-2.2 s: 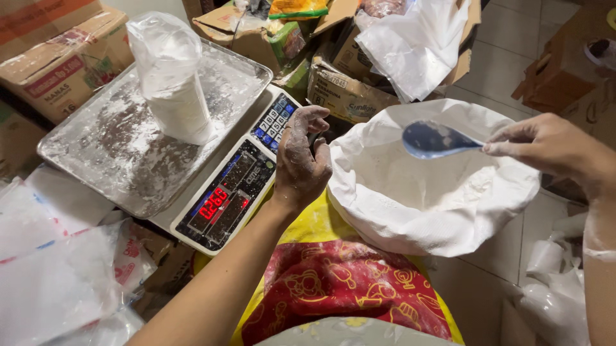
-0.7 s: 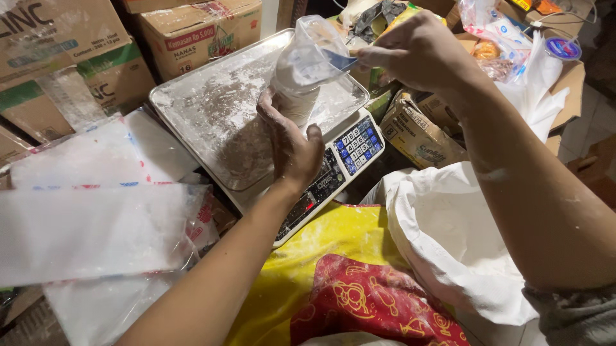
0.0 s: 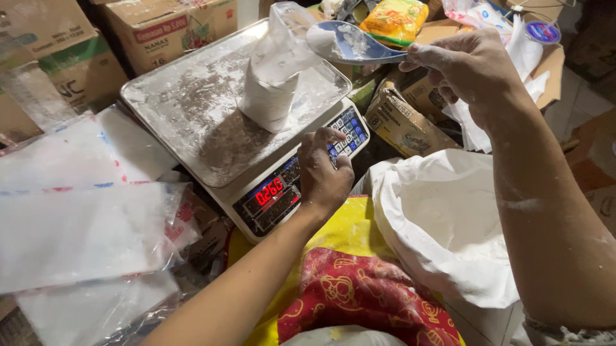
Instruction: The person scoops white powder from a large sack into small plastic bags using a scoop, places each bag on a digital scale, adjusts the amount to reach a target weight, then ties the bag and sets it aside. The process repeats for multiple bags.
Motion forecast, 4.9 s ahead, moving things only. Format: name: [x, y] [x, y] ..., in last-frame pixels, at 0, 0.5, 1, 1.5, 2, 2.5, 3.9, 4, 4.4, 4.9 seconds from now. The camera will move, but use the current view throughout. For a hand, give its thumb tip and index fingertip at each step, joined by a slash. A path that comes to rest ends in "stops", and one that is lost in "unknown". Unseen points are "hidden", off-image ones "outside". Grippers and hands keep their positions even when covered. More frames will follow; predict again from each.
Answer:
blue plastic spoon: [354, 48] [375, 63] [424, 109] [478, 216] [474, 210] [357, 281] [359, 258] stops
small clear plastic bag of white powder: [271, 85] [271, 85] [271, 85] [271, 85] [271, 85] [271, 85] [273, 52] [271, 44] [267, 66] [279, 85]
left hand: [337, 160]/[338, 137] [356, 170]/[360, 154] [380, 168]/[385, 157] [411, 182]/[418, 172] [410, 181]/[415, 171] [349, 133]/[352, 112] outside outside outside [282, 61]/[259, 11]
right hand: [416, 51]/[412, 66] [436, 71]/[433, 87] [490, 124]/[476, 137] [528, 240]/[523, 227] [517, 240]/[515, 233] [427, 286]/[407, 277] outside outside [285, 54]/[292, 5] [271, 10]/[269, 30]

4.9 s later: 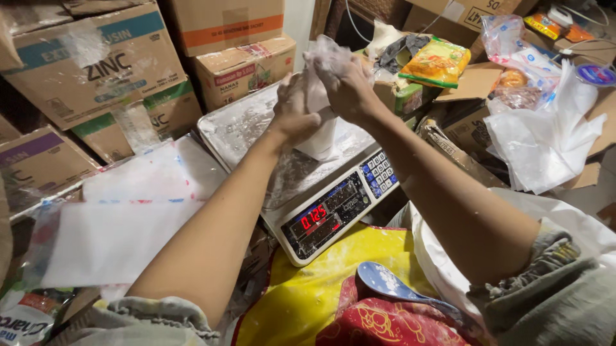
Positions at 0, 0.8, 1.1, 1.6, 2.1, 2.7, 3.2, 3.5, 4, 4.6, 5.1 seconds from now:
small clear plastic bag of white powder: [323, 120] [344, 160] [342, 196] [326, 284] [343, 244] [365, 210] [490, 155] [487, 114] [377, 152] [349, 257] [360, 238]
left hand: [327, 100]/[310, 61] [370, 94]/[370, 107] [385, 137]/[394, 146] [443, 232]/[404, 241] [427, 185]/[425, 195] [419, 172]/[409, 185] [494, 48]/[483, 58] [432, 55]/[435, 60] [391, 114]/[389, 118] [361, 211]/[359, 207] [353, 213]/[354, 210]
right hand: [320, 62]/[318, 76] [372, 83]/[351, 84] [408, 98]/[394, 100] outside [572, 131]/[582, 165] [448, 185]/[444, 180] [462, 101]/[451, 99] [405, 99]/[405, 83] [407, 132]/[404, 131] [368, 199]/[359, 205] [350, 218]/[354, 209]

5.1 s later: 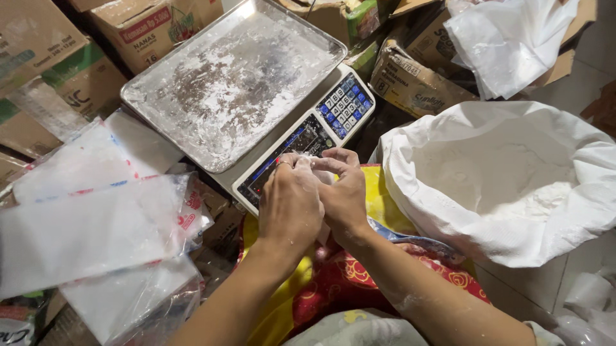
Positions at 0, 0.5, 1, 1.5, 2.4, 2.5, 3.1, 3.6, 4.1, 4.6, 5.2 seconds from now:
small clear plastic bag of white powder: [320, 197] [310, 183] [301, 207] [293, 214] [299, 215] [298, 214] [303, 214] [324, 163] [469, 174] [569, 283] outside
left hand: [304, 172]/[306, 168] [297, 186]/[292, 169] [299, 168]/[273, 135] [287, 173]/[268, 142] [290, 178]/[298, 159] [286, 178]/[297, 164] [300, 179]/[310, 172] [315, 108]/[325, 111] [487, 101]/[490, 105] [611, 253]/[593, 228] outside
right hand: [304, 177]/[309, 167] [299, 178]/[302, 173] [311, 172]/[304, 162] [300, 180]/[296, 171] [295, 162]/[290, 168] [295, 162]/[290, 171] [314, 154]/[313, 183] [351, 150]/[344, 121] [496, 186]/[456, 167] [569, 279]/[542, 263] outside

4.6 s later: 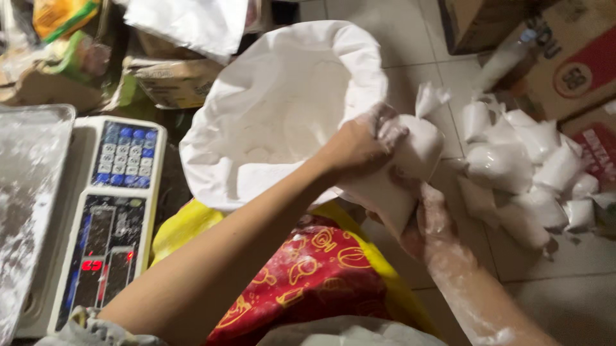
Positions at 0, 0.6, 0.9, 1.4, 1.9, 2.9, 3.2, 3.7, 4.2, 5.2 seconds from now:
small clear plastic bag of white powder: [399, 173] [583, 168] [599, 148] [583, 153] [559, 153] hidden hidden hidden hidden hidden
left hand: [404, 130]/[391, 113] [480, 211]/[487, 190] [464, 213]/[475, 193] [455, 212]/[457, 190] [415, 197]/[431, 174] [199, 217]/[196, 200] [121, 283]/[111, 271] outside outside outside
right hand: [391, 174]/[377, 168] [492, 176]/[479, 180] [533, 167]/[520, 176] [587, 157]/[572, 173] [570, 138]/[556, 160] [258, 161]/[249, 143] [160, 271]/[153, 261] outside outside outside

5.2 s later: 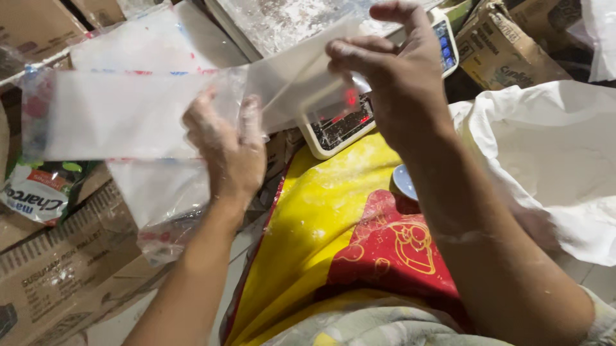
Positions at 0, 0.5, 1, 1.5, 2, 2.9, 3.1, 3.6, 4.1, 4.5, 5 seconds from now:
small clear plastic bag: [303, 77] [353, 36] [392, 57] [402, 55] [485, 71] [469, 80] [471, 81] [489, 93] [521, 69] [510, 84] [513, 93]
small clear plastic bag: hidden [285, 25] [81, 81] hidden hidden hidden hidden hidden hidden hidden hidden
translucent white plastic scoop: [522, 172] [522, 172] [522, 172] [522, 172] [522, 172] [522, 172] [522, 172] [522, 172] [522, 172] [522, 172] [507, 172]
left hand: [257, 100]/[210, 79] [242, 62]/[252, 53] [106, 94]/[98, 103] [271, 73]/[253, 84] [405, 124]/[411, 130] [440, 87]/[444, 93] [430, 80]/[442, 85] [492, 89]/[462, 81] [496, 83]/[518, 79] [488, 68]/[506, 43] [499, 88]/[521, 61]
right hand: [341, 50]/[370, 14] outside outside/[477, 6] [449, 50]/[484, 23] outside [498, 79]/[482, 81] [515, 89]/[501, 89] [544, 81]/[529, 81] [501, 100]/[506, 65] [521, 147]/[523, 128] [514, 162]/[544, 144]

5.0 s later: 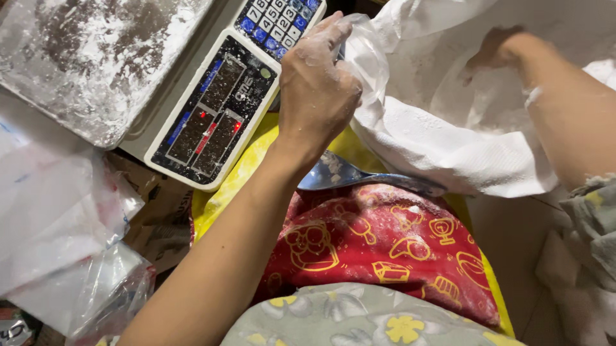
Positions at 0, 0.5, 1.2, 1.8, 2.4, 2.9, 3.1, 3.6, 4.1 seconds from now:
small clear plastic bag: [364, 60] [364, 62] [360, 69] [359, 69] [371, 70] [397, 73] [391, 89] [437, 73] [445, 72]
translucent white plastic scoop: [464, 91] [455, 96] [433, 81] [450, 88] [440, 80] [466, 70] [509, 26] outside outside
left hand: [343, 64]/[355, 16] [335, 70]/[349, 23] [327, 79]/[338, 35] [326, 82]/[338, 32] [353, 88]/[350, 26] [372, 82]/[379, 28] [406, 52]/[418, 53] [475, 20]/[484, 23] [472, 31]/[506, 0]
right hand: [465, 79]/[495, 40] [444, 74]/[498, 16] [449, 64]/[445, 66] [448, 92]/[454, 53] [479, 76]/[472, 74] [514, 66]/[511, 60] [573, 24]/[564, 11] outside outside

